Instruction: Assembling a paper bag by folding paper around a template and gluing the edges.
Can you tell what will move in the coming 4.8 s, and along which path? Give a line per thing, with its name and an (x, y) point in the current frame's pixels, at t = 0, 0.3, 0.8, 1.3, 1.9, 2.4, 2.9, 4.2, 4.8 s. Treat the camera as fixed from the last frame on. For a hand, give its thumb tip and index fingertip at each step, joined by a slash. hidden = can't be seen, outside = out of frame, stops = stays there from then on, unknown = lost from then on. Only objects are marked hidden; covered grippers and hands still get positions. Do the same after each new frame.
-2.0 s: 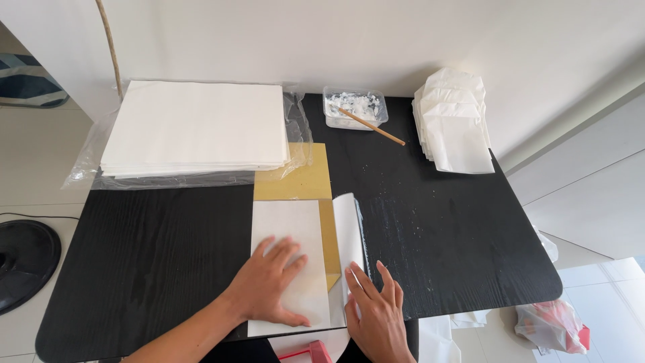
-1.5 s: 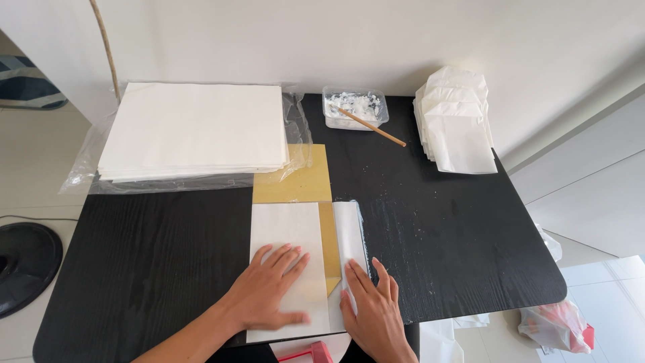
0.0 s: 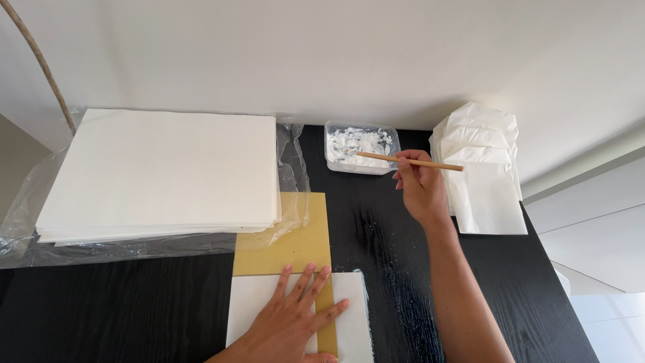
wooden glue brush: (401, 160) (389, 158) (395, 155) (461, 176) (499, 344) (460, 288) (430, 256) (452, 322) (465, 330)
left hand: outside/(351, 303) outside/(351, 305) outside/(351, 305) outside/(349, 308) outside/(345, 306) outside/(339, 309) outside/(347, 303) stops
right hand: (403, 160)/(396, 159) (388, 160)/(382, 157) (398, 154)/(391, 156) (478, 168)/(461, 175) (472, 320)/(463, 313) (438, 274)/(432, 276) (411, 247)/(405, 253) (423, 307)/(418, 308) (433, 311)/(428, 309)

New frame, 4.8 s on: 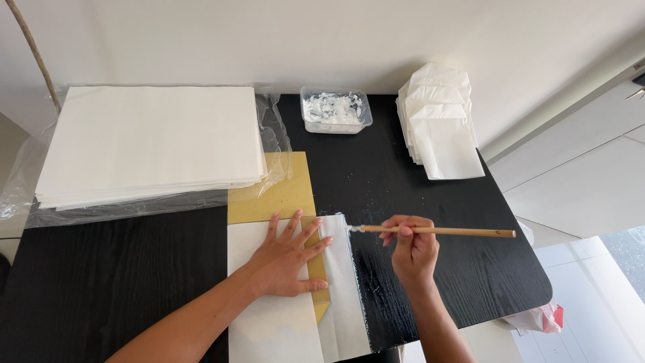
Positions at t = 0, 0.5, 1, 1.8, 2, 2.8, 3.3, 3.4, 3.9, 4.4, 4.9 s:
wooden glue brush: (428, 230) (425, 229) (431, 236) (446, 260) (432, 259) (421, 255) (424, 246) (431, 250) (428, 256) (407, 229) (437, 263)
right hand: (404, 226)/(401, 228) (402, 224)/(395, 226) (410, 231)/(400, 231) (409, 255)/(416, 241) (393, 250)/(395, 249) (383, 246)/(386, 251) (386, 238)/(390, 245) (392, 246)/(395, 252) (390, 259)/(389, 260) (371, 224)/(375, 226) (394, 261)/(394, 265)

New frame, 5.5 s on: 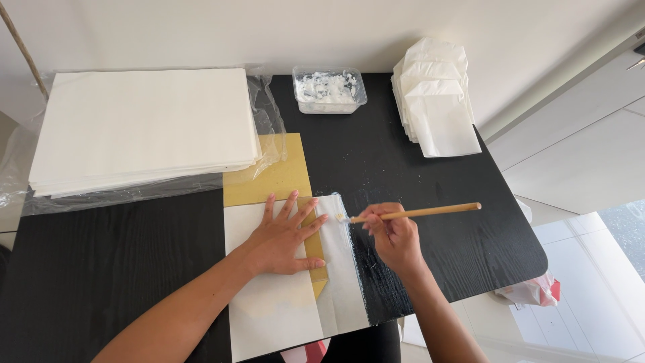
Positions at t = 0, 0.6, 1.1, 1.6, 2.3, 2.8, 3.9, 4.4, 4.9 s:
wooden glue brush: (407, 214) (405, 201) (432, 231) (433, 251) (432, 270) (432, 267) (449, 269) (430, 290) (425, 280)
right hand: (371, 214)/(373, 217) (370, 199)/(372, 204) (388, 234)/(388, 236) (389, 255)/(385, 257) (383, 260)/(384, 259) (381, 259)/(382, 258) (390, 276)/(394, 277) (375, 286)/(382, 288) (372, 281)/(380, 285)

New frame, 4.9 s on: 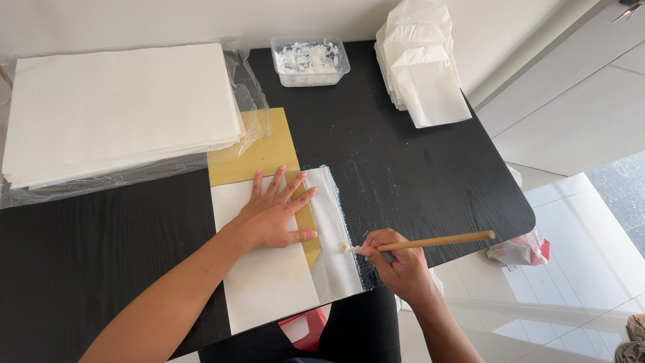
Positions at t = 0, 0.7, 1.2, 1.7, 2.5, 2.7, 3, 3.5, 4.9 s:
wooden glue brush: (416, 243) (421, 251) (438, 260) (435, 261) (406, 199) (401, 185) (390, 163) (381, 144) (407, 241)
right hand: (365, 249)/(372, 252) (373, 266)/(380, 271) (379, 258)/(385, 264) (388, 281)/(396, 287) (363, 218)/(372, 223) (358, 205)/(367, 209) (351, 182)/(361, 187) (339, 151)/(350, 157) (370, 269)/(379, 272)

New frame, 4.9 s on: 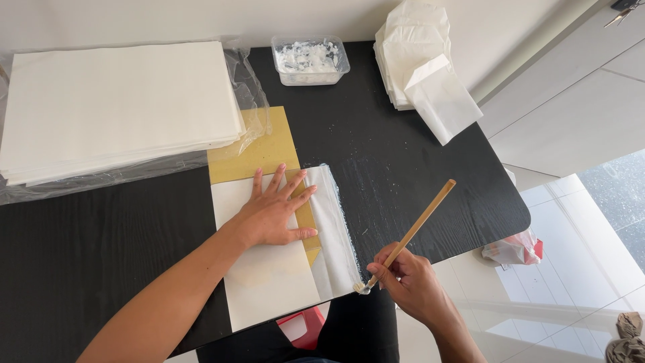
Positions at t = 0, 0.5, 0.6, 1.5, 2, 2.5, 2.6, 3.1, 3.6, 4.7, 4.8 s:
wooden glue brush: (406, 239) (447, 257) (432, 252) (429, 255) (415, 218) (395, 172) (391, 164) (375, 125) (387, 151) (394, 232) (398, 232)
right hand: (370, 267)/(379, 270) (386, 256)/(391, 260) (382, 260)/(387, 264) (383, 277)/(390, 283) (371, 239)/(377, 243) (353, 191)/(362, 196) (352, 181)/(361, 188) (337, 142)/(347, 148) (343, 158)/(352, 165) (369, 262)/(376, 267) (372, 261)/(379, 265)

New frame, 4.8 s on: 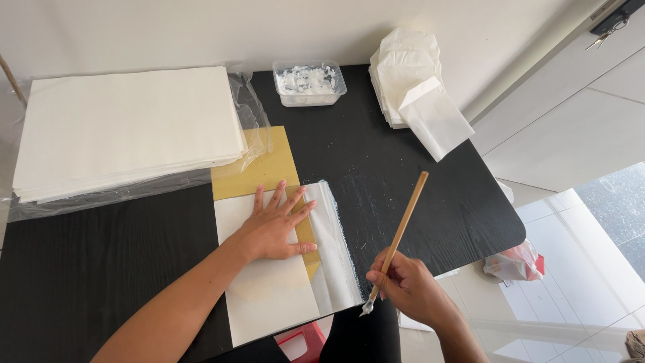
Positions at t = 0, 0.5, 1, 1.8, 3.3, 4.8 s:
wooden glue brush: (394, 245) (389, 202) (370, 153) (385, 174) (404, 218) (384, 179)
right hand: (369, 274)/(377, 278) (356, 228)/(363, 233) (338, 177)/(346, 180) (348, 185)/(356, 191) (362, 241)/(370, 245) (345, 194)/(354, 199)

